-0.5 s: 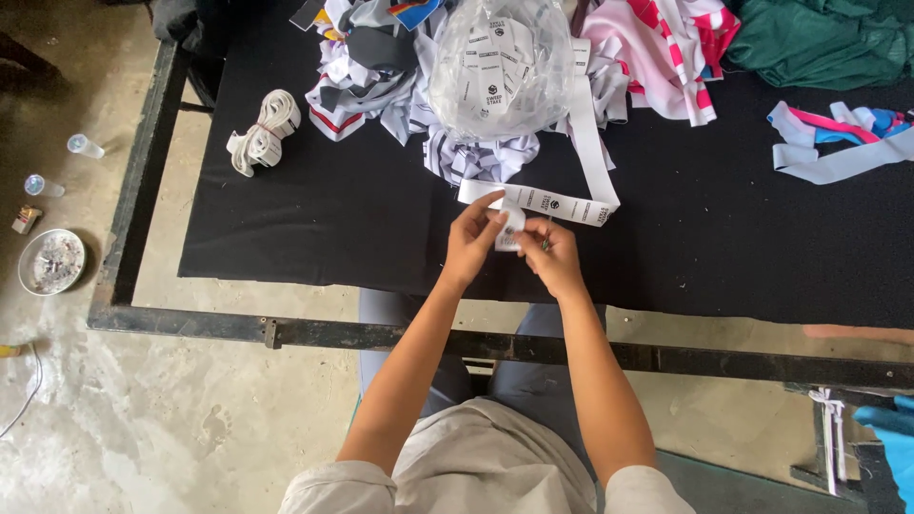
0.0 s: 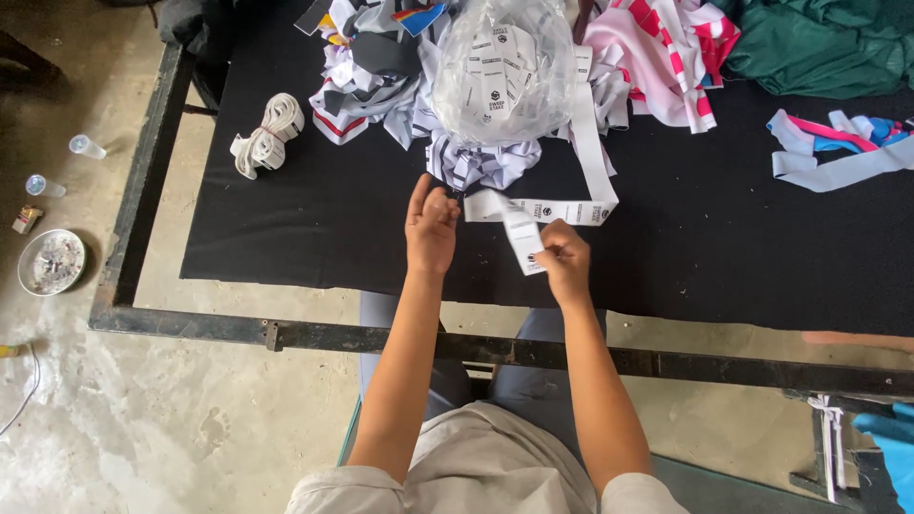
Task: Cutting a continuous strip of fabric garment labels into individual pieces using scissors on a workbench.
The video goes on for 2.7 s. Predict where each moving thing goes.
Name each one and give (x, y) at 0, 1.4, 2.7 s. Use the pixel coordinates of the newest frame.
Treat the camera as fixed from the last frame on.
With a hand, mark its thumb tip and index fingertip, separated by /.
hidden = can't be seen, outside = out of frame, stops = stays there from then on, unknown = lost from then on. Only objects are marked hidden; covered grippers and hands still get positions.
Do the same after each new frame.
long white printed garment label strip: (568, 211) (552, 204) (545, 214)
left hand: (441, 203)/(426, 177) (500, 220)/(501, 233) (409, 201)/(416, 198)
right hand: (534, 251)/(538, 254) (513, 250)/(511, 217) (616, 223)/(644, 203)

